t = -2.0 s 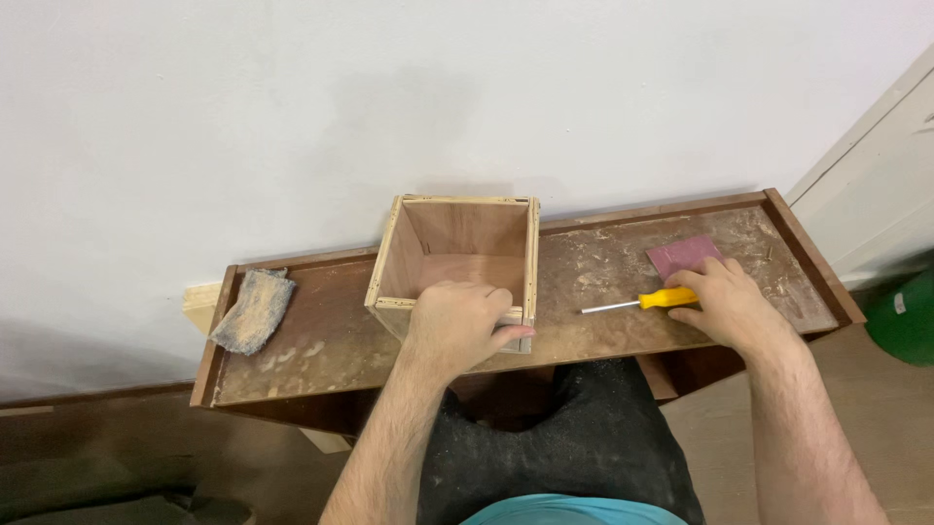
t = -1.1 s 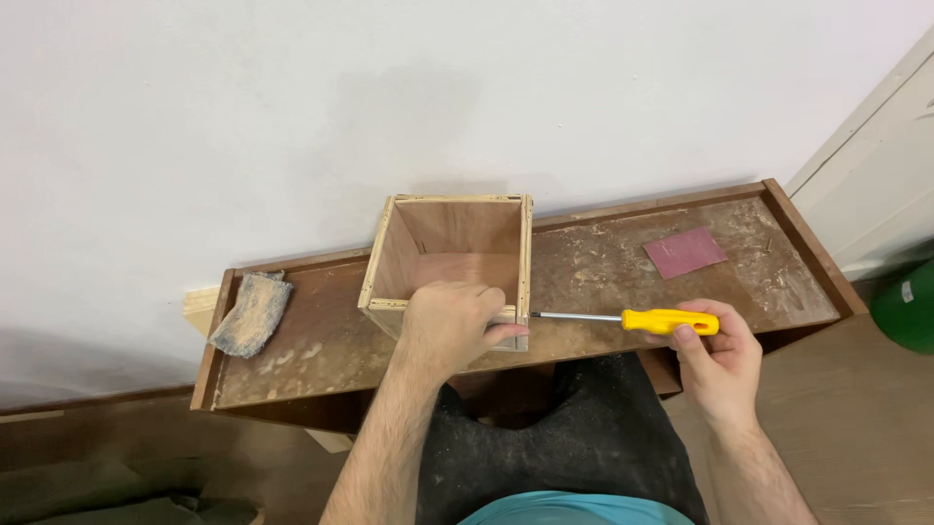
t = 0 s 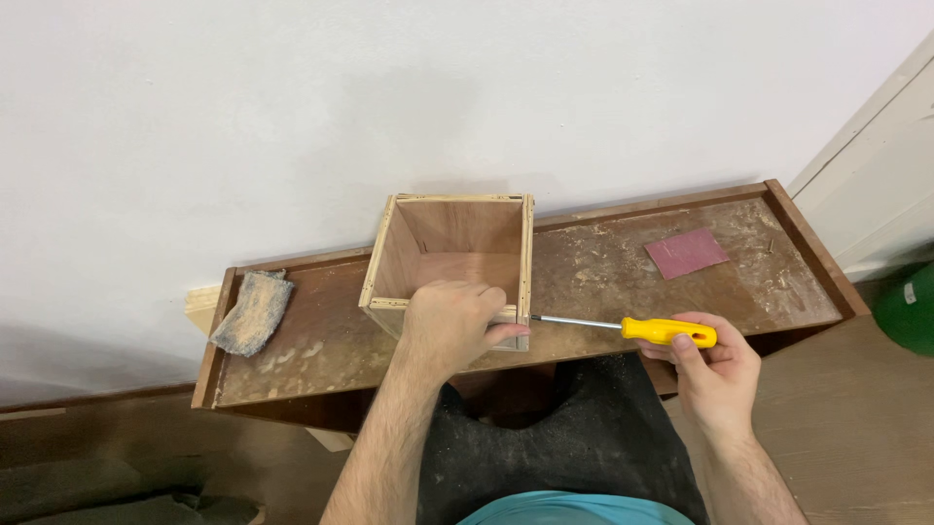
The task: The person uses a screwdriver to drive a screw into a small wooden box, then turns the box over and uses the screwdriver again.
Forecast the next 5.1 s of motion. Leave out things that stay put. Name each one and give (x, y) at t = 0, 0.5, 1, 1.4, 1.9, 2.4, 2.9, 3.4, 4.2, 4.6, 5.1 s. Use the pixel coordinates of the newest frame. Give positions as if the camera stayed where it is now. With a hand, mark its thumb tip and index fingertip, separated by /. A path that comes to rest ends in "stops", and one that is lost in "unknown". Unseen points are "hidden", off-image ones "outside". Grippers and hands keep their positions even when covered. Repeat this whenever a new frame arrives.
yellow-handled screwdriver: (628, 328) (626, 325) (627, 321) (612, 337) (599, 352) (583, 313) (588, 317) (592, 312) (598, 322) (596, 308) (595, 313)
small open plywood box: (451, 268) (450, 268) (451, 269) (443, 271) (438, 274) (411, 267) stops
small brass screw: (533, 316) (532, 317) (532, 317) (515, 330) (503, 338) (488, 314) (492, 315) stops
left hand: (527, 333)/(479, 322) (527, 332)/(480, 324) (540, 330)/(480, 325) (515, 330)/(464, 336) (503, 337)/(450, 339) (488, 321)/(446, 316) (495, 324)/(438, 325) (494, 324)/(449, 314) (499, 327)/(456, 312) (503, 319)/(446, 323) (502, 321)/(446, 323)
right hand: (678, 335)/(677, 319) (683, 322)/(662, 315) (673, 330)/(670, 311) (667, 341)/(651, 325) (666, 341)/(634, 347) (622, 322)/(626, 299) (622, 336)/(634, 308) (631, 318)/(639, 291) (623, 326)/(631, 319) (610, 324)/(610, 283) (602, 322)/(601, 296)

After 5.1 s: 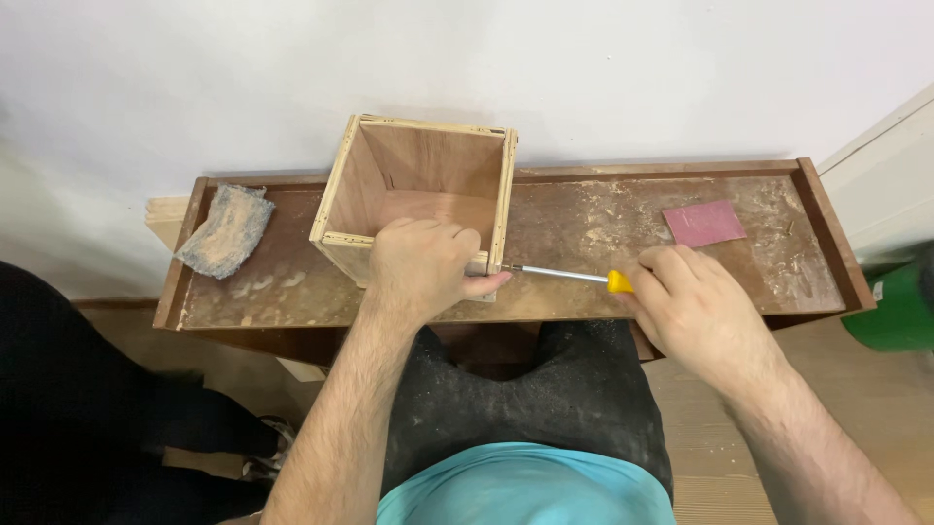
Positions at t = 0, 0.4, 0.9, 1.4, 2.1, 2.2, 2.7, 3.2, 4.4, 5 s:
yellow-handled screwdriver: (613, 280) (615, 288) (619, 284) (622, 277) (622, 293) (637, 288) (618, 260) (606, 261) stops
left hand: (507, 276)/(448, 271) (507, 275)/(450, 270) (508, 275)/(449, 270) (507, 273)/(450, 271) (508, 278)/(450, 270) (507, 275)/(450, 271) (504, 278)/(464, 256) (504, 282)/(464, 257) (498, 293)/(462, 259) (495, 291)/(462, 260)
right hand: (618, 291)/(622, 262) (608, 297)/(636, 288) (617, 286)/(638, 286) (633, 279)/(636, 272) (618, 277)/(657, 298) (617, 293)/(653, 280) (620, 273)/(626, 254) (547, 281)/(543, 264) (520, 261)/(521, 268) (524, 266)/(521, 266)

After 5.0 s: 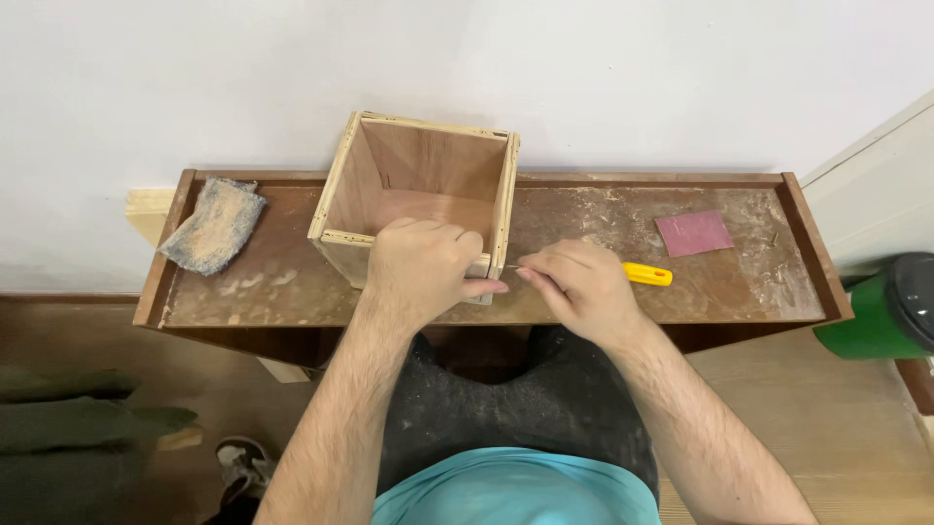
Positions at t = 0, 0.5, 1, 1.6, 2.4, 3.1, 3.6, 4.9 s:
yellow-handled screwdriver: (607, 268) (607, 268) (611, 267) (619, 241) (603, 244) (603, 245) (606, 245) (616, 243)
small open plywood box: (419, 200) (419, 200) (420, 205) (400, 225) stops
small brass screw: (514, 265) (554, 254) (589, 245) stops
left hand: (493, 295)/(462, 262) (496, 291)/(459, 261) (503, 282)/(450, 271) (439, 283)/(401, 265) (410, 175)/(352, 128) (409, 179)/(354, 132) (406, 183)/(354, 132) (405, 186)/(355, 136)
right hand: (525, 270)/(521, 269) (585, 246)/(590, 239) (631, 290)/(636, 266) (642, 262)/(637, 252) (643, 246)/(637, 269) (642, 251)/(625, 261) (649, 247)/(633, 259) (650, 263)/(641, 249)

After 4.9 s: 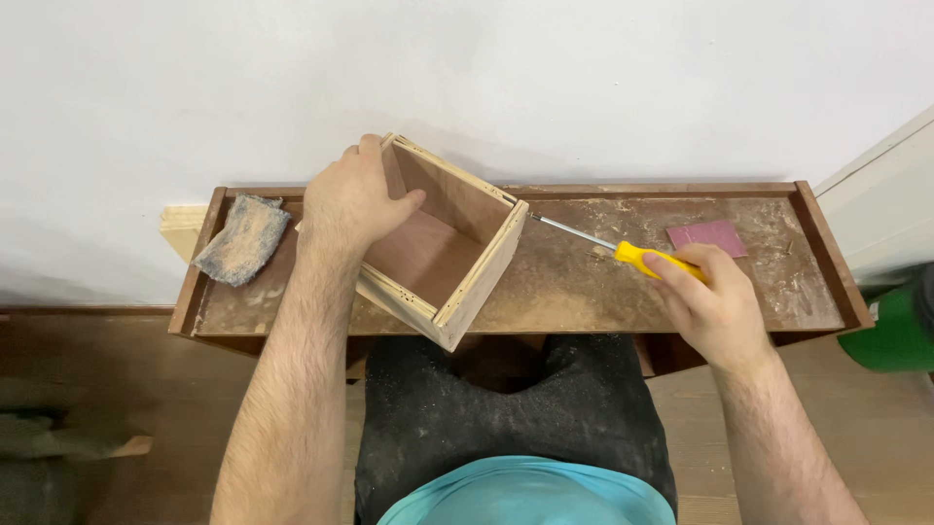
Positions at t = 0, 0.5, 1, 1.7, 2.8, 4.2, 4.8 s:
right hand: (660, 272)/(651, 258) (648, 265)/(654, 256) (657, 253)/(642, 263) (651, 266)/(661, 255) (646, 291)/(678, 263) (630, 268)/(652, 263) (631, 263)/(635, 266)

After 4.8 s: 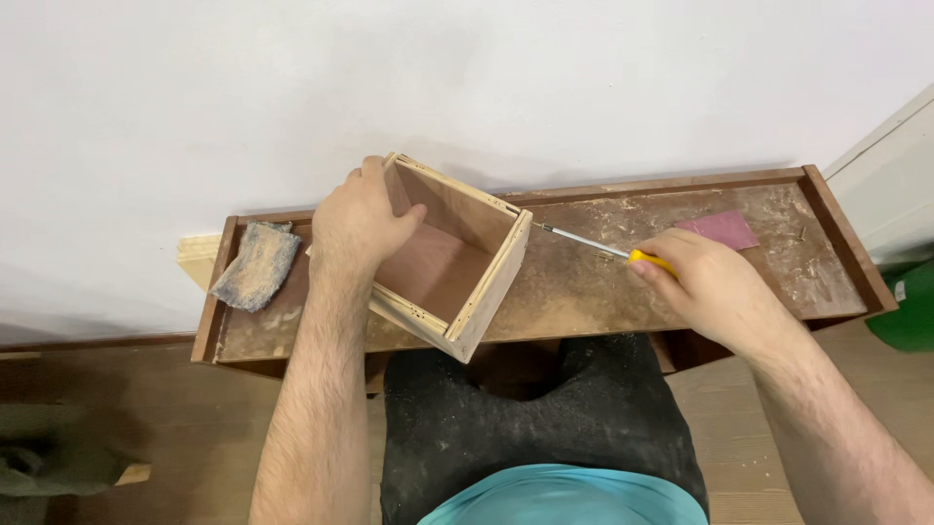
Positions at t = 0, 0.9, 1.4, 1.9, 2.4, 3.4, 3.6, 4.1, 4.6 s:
right hand: (635, 265)/(640, 267) (631, 272)/(653, 267) (633, 276)/(640, 254) (636, 272)/(644, 253) (634, 273)/(640, 252) (640, 272)/(650, 245) (636, 270)/(646, 252) (638, 275)/(647, 248) (646, 265)/(657, 243)

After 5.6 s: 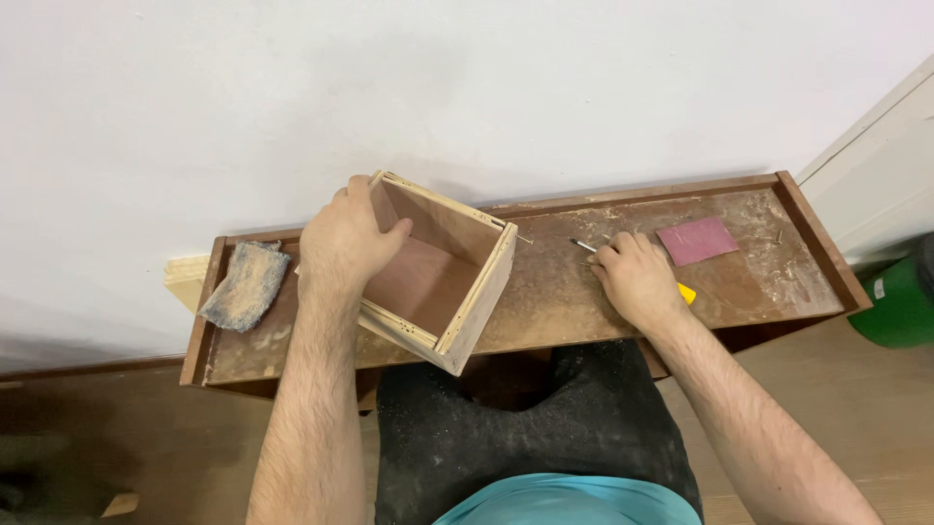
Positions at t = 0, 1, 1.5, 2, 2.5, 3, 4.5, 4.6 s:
yellow-handled screwdriver: (633, 270) (633, 270) (633, 270) (633, 270) (633, 270) (631, 272) (583, 293) (583, 294)
small brass screw: (524, 239) (524, 239) (524, 239) (519, 239) (644, 239) (772, 240) stops
right hand: (597, 272)/(604, 263) (641, 258)/(651, 261) (703, 221)/(717, 211) (523, 242)/(520, 242) (742, 236)/(755, 243) (655, 283)/(668, 272) (610, 289)/(605, 315) (612, 300)/(602, 303)

